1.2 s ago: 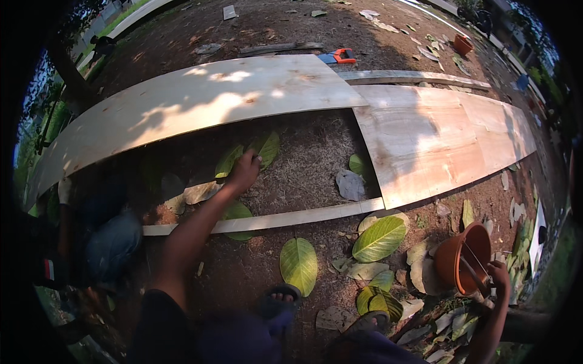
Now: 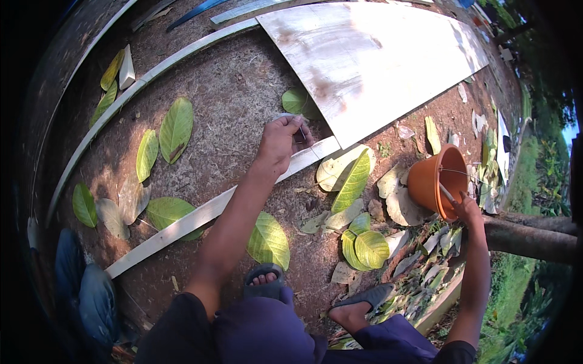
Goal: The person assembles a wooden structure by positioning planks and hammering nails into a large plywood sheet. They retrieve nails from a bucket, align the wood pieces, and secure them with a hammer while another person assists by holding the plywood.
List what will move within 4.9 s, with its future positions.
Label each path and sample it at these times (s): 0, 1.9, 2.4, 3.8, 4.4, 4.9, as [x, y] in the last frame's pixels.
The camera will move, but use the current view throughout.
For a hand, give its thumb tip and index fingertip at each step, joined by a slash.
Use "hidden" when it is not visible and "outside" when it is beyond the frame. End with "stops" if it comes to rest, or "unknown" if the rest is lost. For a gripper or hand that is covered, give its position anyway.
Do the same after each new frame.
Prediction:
wooden-handled hatchet hammer: [448, 194] [309, 221] [341, 195] [355, 163] [361, 176] [340, 191]
metal nail: hidden hidden [263, 159] hidden [325, 185] [279, 171]
left hand: [299, 116]/[304, 122] [157, 191]/[154, 189] [260, 163]/[264, 147] [337, 301]/[329, 293] [316, 192]/[319, 186] [305, 193]/[305, 181]
right hand: [455, 202]/[462, 194] [333, 234]/[339, 221] [343, 216]/[341, 225] [352, 181]/[354, 192] [358, 191]/[346, 199] [342, 205]/[331, 215]

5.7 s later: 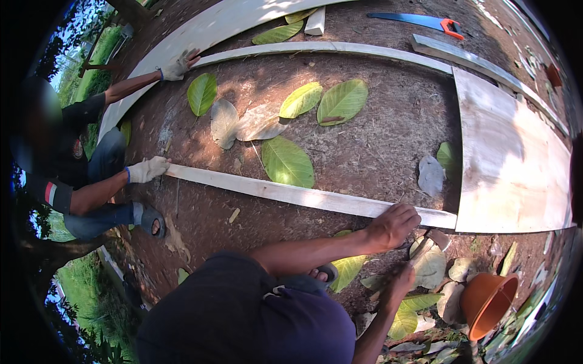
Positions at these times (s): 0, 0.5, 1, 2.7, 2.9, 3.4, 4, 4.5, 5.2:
wooden-handled hatchet hammer: [423, 251] [419, 250] [414, 255] [504, 270] [486, 345] [512, 330] [429, 276] [435, 295] [450, 321]
metal nail: hidden hidden hidden hidden hidden hidden [402, 202] [398, 204] [400, 217]
left hand: [405, 230]/[416, 220] [404, 231]/[414, 222] [401, 235]/[411, 231] [401, 229]/[405, 227] [402, 227]/[407, 226] [401, 225]/[406, 224] [398, 214]/[401, 212] [393, 211]/[394, 213] [396, 221]/[398, 218]
right hand: [413, 261]/[399, 268] [412, 261]/[398, 268] [407, 263]/[392, 266] [473, 286]/[465, 283] [480, 316]/[477, 297] [501, 331]/[499, 305] [428, 280]/[418, 273] [438, 284]/[431, 271] [444, 321]/[437, 307]

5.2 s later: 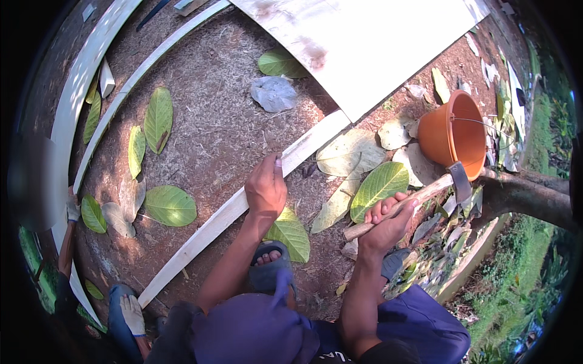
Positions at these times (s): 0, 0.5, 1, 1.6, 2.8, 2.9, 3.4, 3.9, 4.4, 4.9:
wooden-handled hatchet hammer: [424, 196] [326, 148] [316, 168] [366, 175] [374, 178] [376, 177] [370, 179] [363, 171] [356, 166] [341, 153]
metal nail: [278, 155] hidden hidden hidden hidden hidden hidden hidden hidden [295, 145]
left hand: [277, 162]/[277, 157] [274, 160]/[272, 150] [278, 166]/[276, 157] [272, 168]/[274, 158] [280, 175]/[280, 166] [278, 170]/[277, 161] [302, 148]/[305, 141] [306, 151]/[307, 141] [305, 151]/[306, 144] [293, 151]/[295, 144]
right hand: [415, 201]/[396, 195] [324, 182]/[319, 187] [315, 194]/[314, 189] [349, 191]/[346, 186] [364, 190]/[357, 196] [364, 191]/[358, 196] [361, 192]/[354, 198] [362, 181]/[348, 173] [344, 189]/[340, 180] [333, 182]/[344, 170]

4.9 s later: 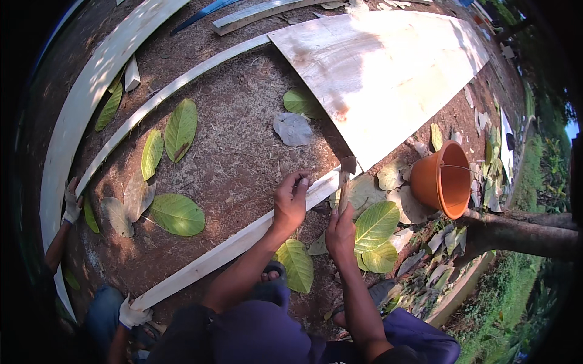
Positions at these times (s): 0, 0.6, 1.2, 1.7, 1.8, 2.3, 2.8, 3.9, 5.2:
wooden-handled hatchet hammer: [344, 188] [344, 190] [342, 187] [379, 210] [392, 217] [409, 187] [357, 101] [310, 48] [317, 50]
metal nail: [307, 177] [298, 183] [302, 186] [297, 185] [296, 185] [291, 185] [248, 192] hidden hidden
left hand: [304, 181]/[307, 176] [295, 186]/[296, 181] [299, 189]/[297, 184] [296, 190]/[295, 185] [298, 190]/[296, 185] [293, 188]/[293, 184] [254, 194]/[256, 190] [225, 61]/[222, 60] [214, 62]/[211, 63]
right hand: [335, 213]/[345, 203] [334, 211]/[341, 205] [333, 208]/[336, 207] [385, 237]/[394, 236] [401, 243]/[410, 243] [420, 204]/[432, 199] [375, 122]/[390, 132] [323, 65]/[328, 57] [328, 70]/[332, 58]

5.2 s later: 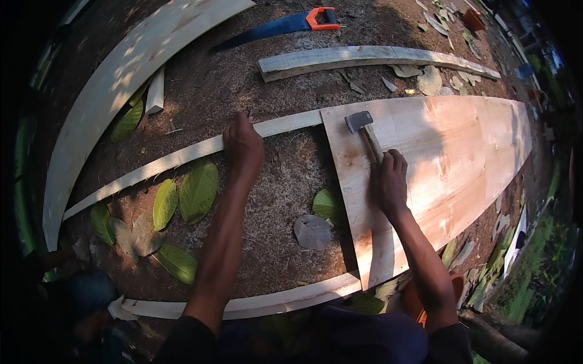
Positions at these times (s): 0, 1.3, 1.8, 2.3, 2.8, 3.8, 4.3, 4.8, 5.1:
wooden-handled hatchet hammer: [371, 138] [368, 137] [389, 138] [389, 140] [392, 143] [401, 137] [379, 134] [386, 153] [388, 160]
metal nail: hidden hidden [338, 103] hidden hidden [465, 243] hidden hidden hidden
left hand: [249, 119]/[246, 117] [254, 115]/[252, 109] [337, 104]/[339, 97] [328, 93]/[327, 87] [346, 88]/[348, 87] [469, 230]/[468, 225] [447, 299]/[446, 297] [413, 284]/[410, 283] [408, 287]/[406, 285]
right hand: [375, 167]/[384, 155] [372, 166]/[383, 153] [389, 162]/[389, 166] [386, 155]/[377, 166] [386, 163]/[377, 170] [378, 151]/[368, 155] [360, 157]/[353, 156] [362, 180]/[357, 176] [364, 188]/[359, 186]

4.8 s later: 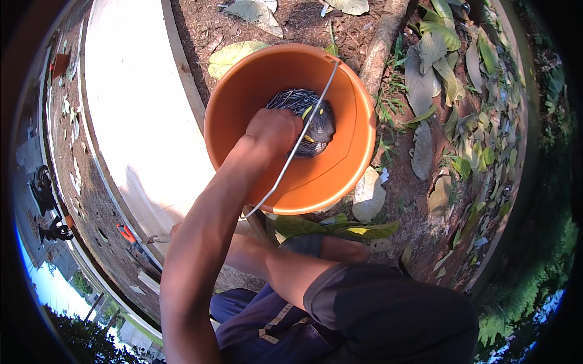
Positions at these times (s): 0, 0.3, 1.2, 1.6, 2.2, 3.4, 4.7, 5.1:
wooden-handled hatchet hammer: [159, 239] [161, 243] [165, 216] [167, 214] [154, 244] [152, 259] [159, 256] [159, 254]
metal nail: hidden hidden [165, 284] [155, 275] stops
left hand: [288, 134]/[290, 134] [294, 141]/[294, 142] [178, 257]/[179, 252] [161, 244]/[161, 242] [161, 243]/[160, 241] [161, 242]/[161, 239] [177, 255]/[185, 253] [177, 258]/[183, 256]
right hand: [181, 249]/[182, 248] [183, 250]/[185, 249] [172, 223]/[183, 223] [175, 219]/[184, 217] [163, 248]/[168, 241] [164, 258]/[160, 253] [166, 254]/[161, 250] [165, 254]/[161, 247]

